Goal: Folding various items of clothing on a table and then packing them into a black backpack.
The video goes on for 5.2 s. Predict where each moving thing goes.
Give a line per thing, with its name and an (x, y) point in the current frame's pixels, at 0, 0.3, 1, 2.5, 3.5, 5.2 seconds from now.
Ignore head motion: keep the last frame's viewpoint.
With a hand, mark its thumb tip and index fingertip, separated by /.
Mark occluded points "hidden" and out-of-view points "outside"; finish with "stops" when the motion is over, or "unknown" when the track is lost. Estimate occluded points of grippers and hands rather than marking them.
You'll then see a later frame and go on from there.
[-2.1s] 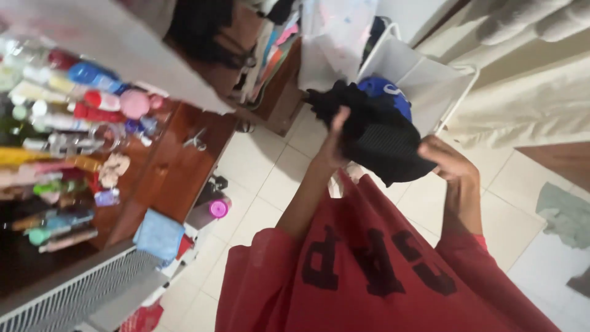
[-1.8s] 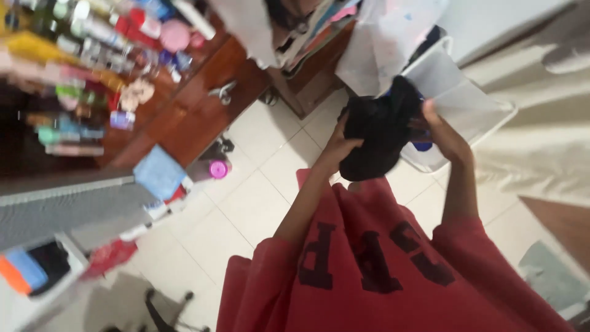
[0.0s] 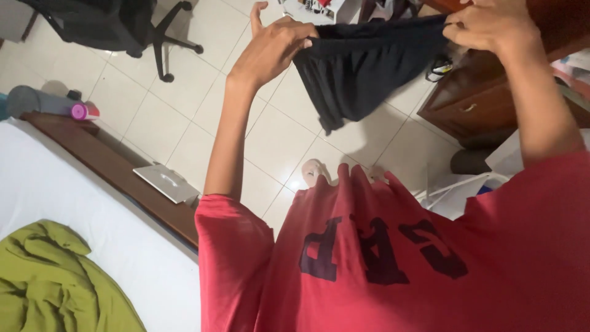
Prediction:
black garment: (364, 66) (319, 61) (260, 76) (202, 1) outside outside
left hand: (312, 43)/(314, 49) (266, 62)/(247, 47) unknown

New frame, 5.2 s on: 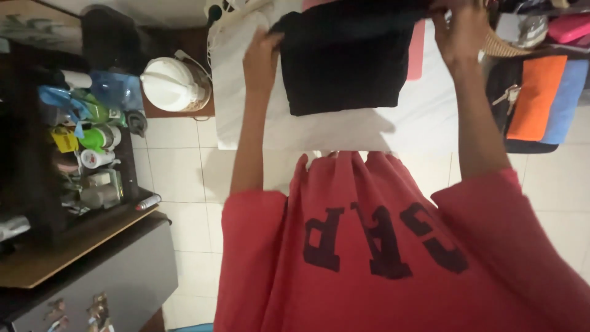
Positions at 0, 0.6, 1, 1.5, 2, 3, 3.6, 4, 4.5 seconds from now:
black garment: (343, 57) (341, 68) (349, 70) (352, 88) (383, 32) (350, 65) (363, 106) (345, 162) (329, 287)
left hand: (273, 47)/(282, 33) (276, 103)/(276, 95) (348, 45)/(343, 16) (344, 51)/(344, 57) (337, 47)/(336, 40) (318, 42)/(305, 57) (338, 70)/(327, 82) (337, 176)/(329, 176) (338, 311)/(323, 303)
right hand: (441, 9)/(432, 6) (404, 88)/(416, 90) (353, 133)/(367, 107) (378, 108)/(374, 97) (410, 53)/(440, 27) (369, 39)/(379, 24) (359, 115)/(346, 89) (339, 176)/(333, 143) (323, 308)/(329, 275)

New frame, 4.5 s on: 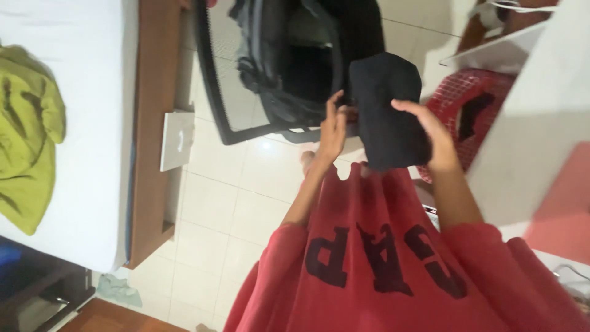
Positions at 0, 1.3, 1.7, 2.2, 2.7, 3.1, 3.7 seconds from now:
black garment: (389, 111) (305, 57) hidden hidden hidden hidden hidden
left hand: (343, 111)/(341, 90) (303, 112)/(302, 113) (310, 96)/(322, 79) (374, 192)/(398, 185) outside outside outside
right hand: (382, 100)/(385, 110) (318, 103)/(299, 68) (345, 105)/(346, 94) (381, 275)/(390, 268) outside outside outside

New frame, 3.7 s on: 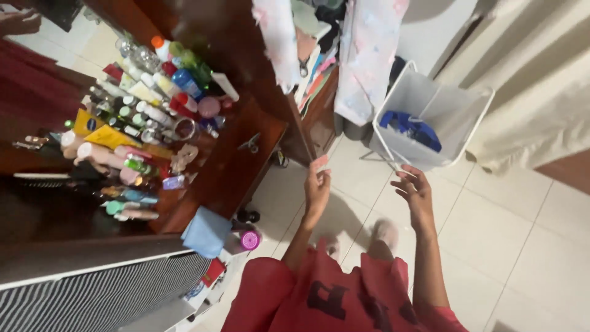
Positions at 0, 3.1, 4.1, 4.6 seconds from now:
dark green leaf-patterned garment: hidden outside (305, 14) (330, 13)
left hand: (325, 173)/(323, 158) outside (301, 31)/(299, 32) (298, 21)/(311, 17)
right hand: (404, 182)/(403, 168) outside outside (347, 5)/(316, 2)

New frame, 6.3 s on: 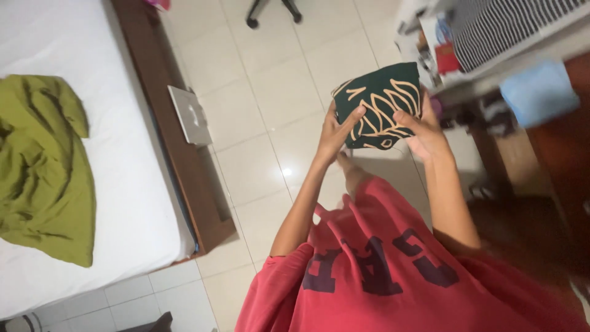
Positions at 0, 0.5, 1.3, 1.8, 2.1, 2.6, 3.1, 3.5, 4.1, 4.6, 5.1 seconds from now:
dark green leaf-patterned garment: (380, 106) outside outside outside outside outside outside outside hidden hidden hidden
left hand: (364, 105)/(349, 92) outside outside outside outside outside outside outside outside (347, 82)/(367, 85) (458, 158)/(481, 165)
right hand: (389, 112)/(406, 84) outside outside outside outside outside outside outside (300, 21)/(319, 30) (311, 135)/(324, 151) (397, 227)/(410, 248)

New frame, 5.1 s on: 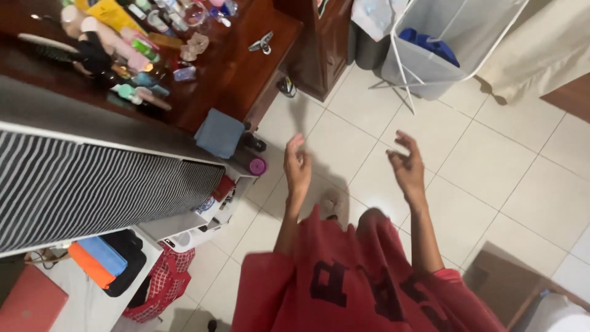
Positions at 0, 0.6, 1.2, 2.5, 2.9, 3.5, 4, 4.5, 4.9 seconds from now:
left hand: (305, 154)/(299, 136) (372, 52)/(363, 40) (343, 1)/outside outside outside outside outside outside outside
right hand: (392, 157)/(400, 135) (489, 29)/(490, 15) outside outside outside outside outside outside outside

